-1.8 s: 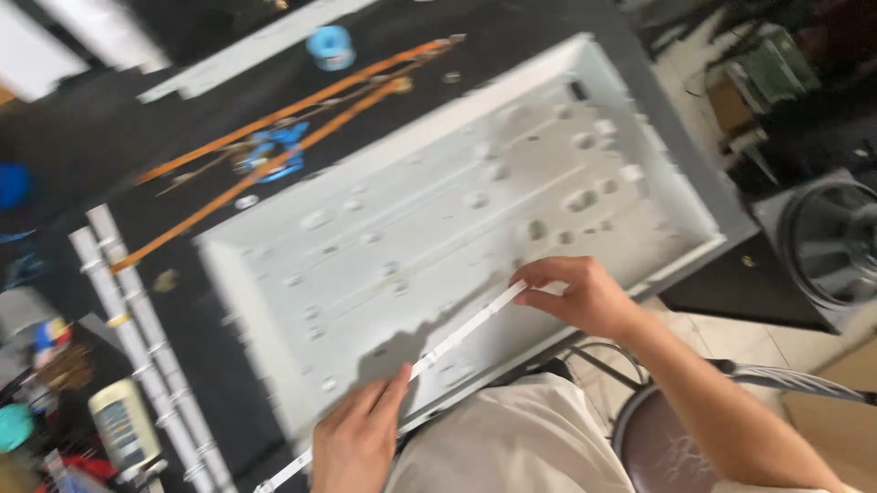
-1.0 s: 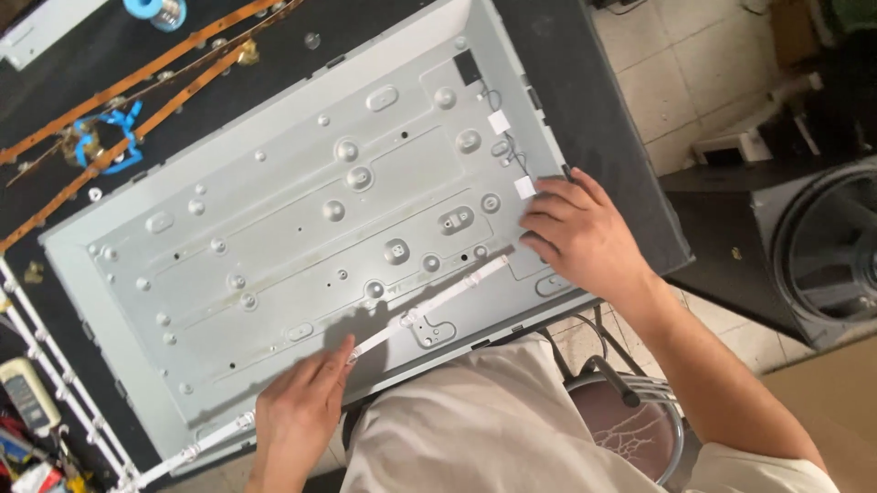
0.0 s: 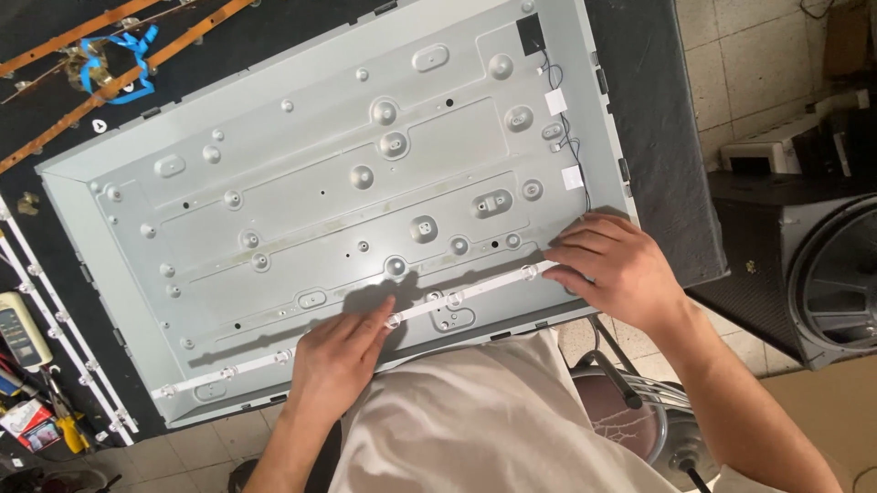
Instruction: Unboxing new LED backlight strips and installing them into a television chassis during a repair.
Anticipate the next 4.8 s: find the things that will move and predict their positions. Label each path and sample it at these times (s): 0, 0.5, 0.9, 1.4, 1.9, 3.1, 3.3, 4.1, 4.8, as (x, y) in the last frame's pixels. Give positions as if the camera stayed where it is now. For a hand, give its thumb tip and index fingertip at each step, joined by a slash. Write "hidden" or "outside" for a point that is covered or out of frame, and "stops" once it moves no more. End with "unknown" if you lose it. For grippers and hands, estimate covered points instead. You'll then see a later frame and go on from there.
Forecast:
white LED backlight strip: (363, 330) (357, 315) (366, 296) (366, 293) (368, 296) (358, 287) (358, 288) (366, 284) (352, 286)
left hand: (385, 325)/(391, 301) (383, 310)/(386, 292) (398, 289)/(403, 274) (399, 288)/(403, 271) (396, 293)/(396, 275) (381, 286)/(380, 277) (380, 288)/(380, 278) (350, 299)/(335, 280) (296, 317)/(265, 304)
right hand: (543, 269)/(547, 253) (573, 232)/(581, 214) (592, 211)/(581, 210) (575, 221)/(567, 219) (569, 222)/(567, 219) (542, 222)/(541, 204) (496, 241)/(493, 232) (482, 245)/(482, 247) (489, 239)/(487, 237)

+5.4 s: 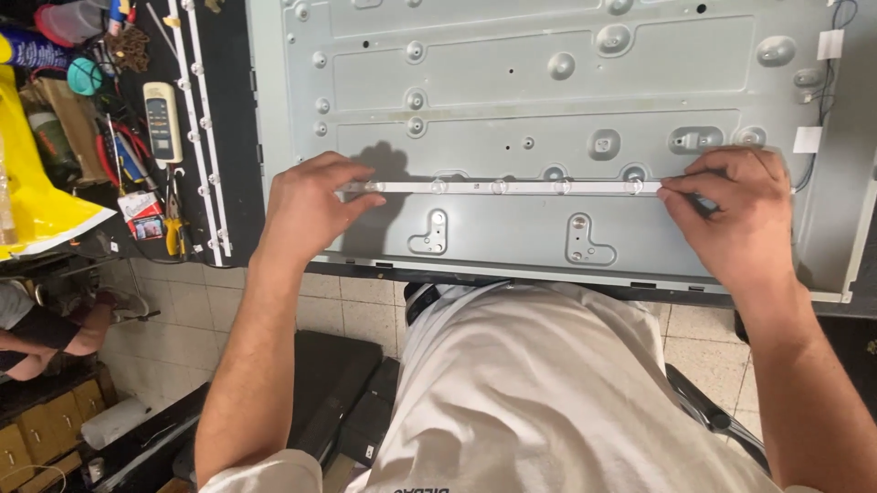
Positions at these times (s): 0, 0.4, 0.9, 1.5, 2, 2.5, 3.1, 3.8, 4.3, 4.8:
left hand: (384, 199)/(373, 172) (370, 193)/(362, 181) (325, 196)/(316, 180) (320, 192)/(308, 175) (333, 192)/(322, 177) (316, 194)/(308, 173) (315, 193)/(313, 177) (323, 190)/(323, 175) stops
right hand: (667, 186)/(669, 180) (668, 183)/(668, 180) (665, 184)/(666, 180) (664, 185)/(667, 180) (663, 187)/(665, 183) (664, 184)/(667, 181) (664, 184)/(666, 180) (660, 204)/(670, 184) (662, 240)/(666, 234) (674, 237)/(700, 210)

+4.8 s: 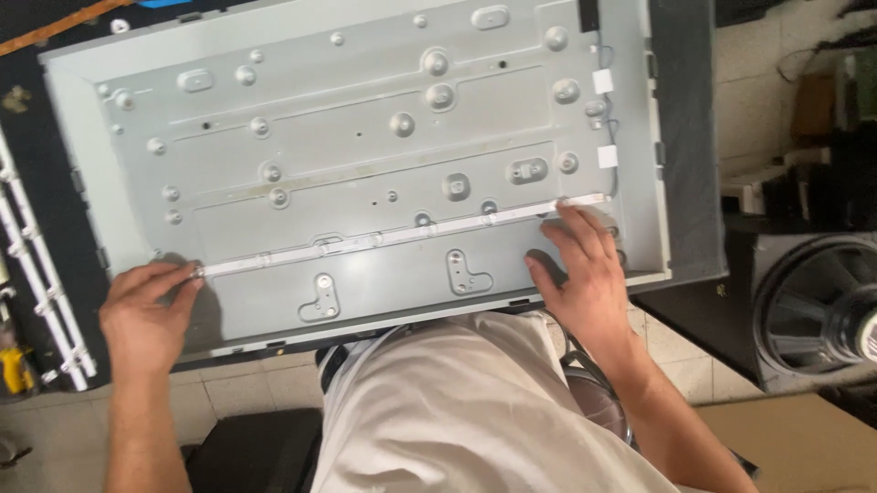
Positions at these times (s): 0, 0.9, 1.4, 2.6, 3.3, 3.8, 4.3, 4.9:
white LED backlight strip: (400, 236) (384, 239) (378, 243) (403, 237) (397, 240) (359, 247) (384, 241) (384, 241)
left hand: (195, 279)/(190, 266) (191, 304)/(170, 275) (222, 306)/(183, 277) (401, 289)/(361, 266) (486, 301)/(449, 266) (479, 299)/(436, 265) (299, 299)/(300, 290) (210, 301)/(210, 291)
right hand: (531, 256)/(544, 229) (439, 275)/(445, 240) (371, 288)/(388, 245) (429, 284)/(447, 235) (480, 270)/(509, 215) (502, 242)/(545, 189) (606, 209)/(616, 181) (614, 203)/(610, 195)

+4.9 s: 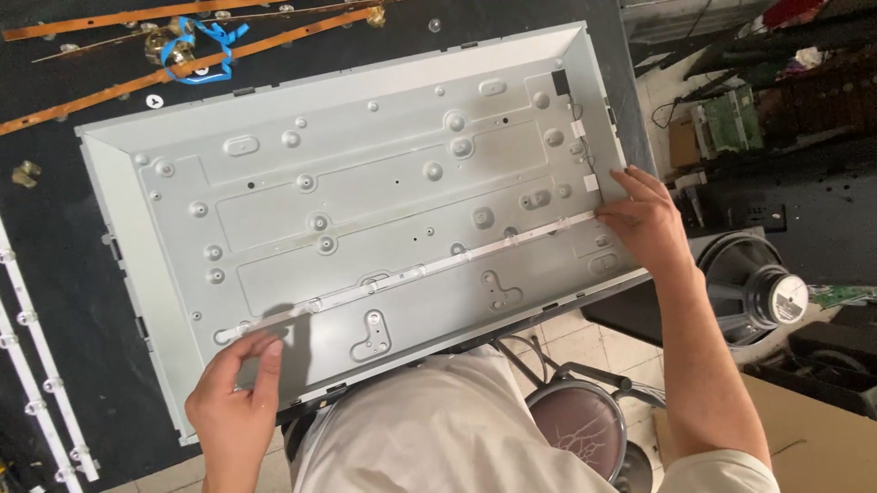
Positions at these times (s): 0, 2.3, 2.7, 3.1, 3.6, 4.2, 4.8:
white LED backlight strip: (33, 329) (17, 254) (0, 316) (104, 399) (448, 341) (426, 343) (412, 342)
left hand: (273, 347)/(267, 339) (55, 315)/(30, 323) (36, 396)/(20, 402) (138, 484)/(156, 460) (384, 429)/(399, 417) (330, 421)/(343, 413) (319, 424)/(328, 416)

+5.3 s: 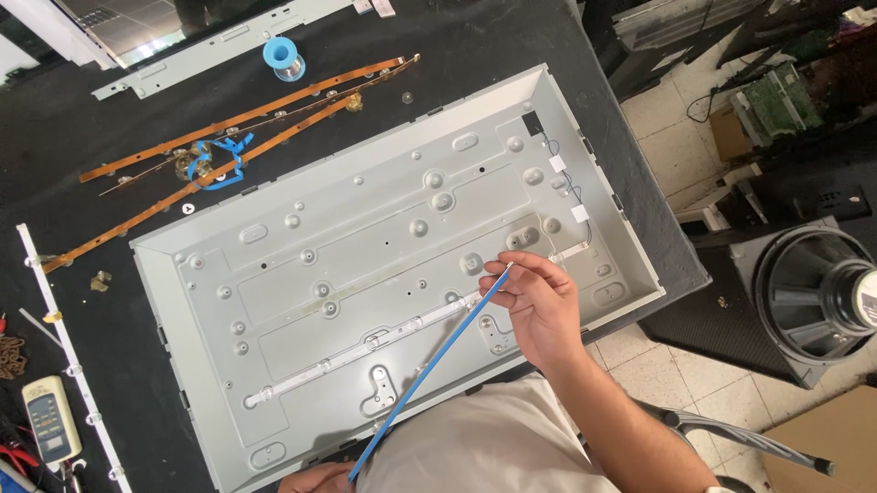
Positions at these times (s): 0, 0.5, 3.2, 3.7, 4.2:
left hand: (352, 473)/(363, 466) (346, 474)/(359, 468) (352, 456)/(345, 476) unknown
right hand: (512, 270)/(502, 258) (511, 282)/(500, 263) (517, 276)/(521, 274) (523, 270)/(510, 280) (521, 272)/(515, 282)

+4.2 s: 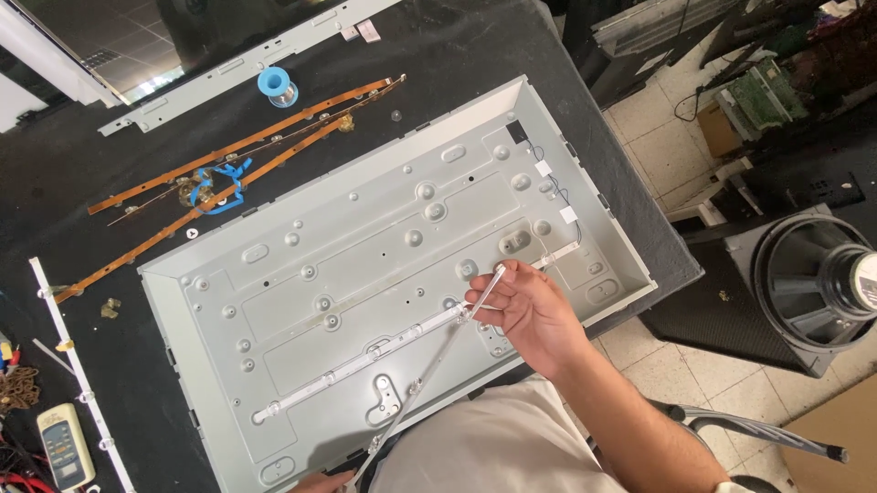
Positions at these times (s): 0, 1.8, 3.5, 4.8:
white LED backlight strip: (415, 388) (367, 409) (140, 280) (378, 308)
blue adhesive backing film: hidden (445, 303) (219, 69) (296, 116)
right hand: (509, 271)/(503, 281) (453, 343)/(449, 341) outside/(204, 18) (562, 196)/(561, 190)

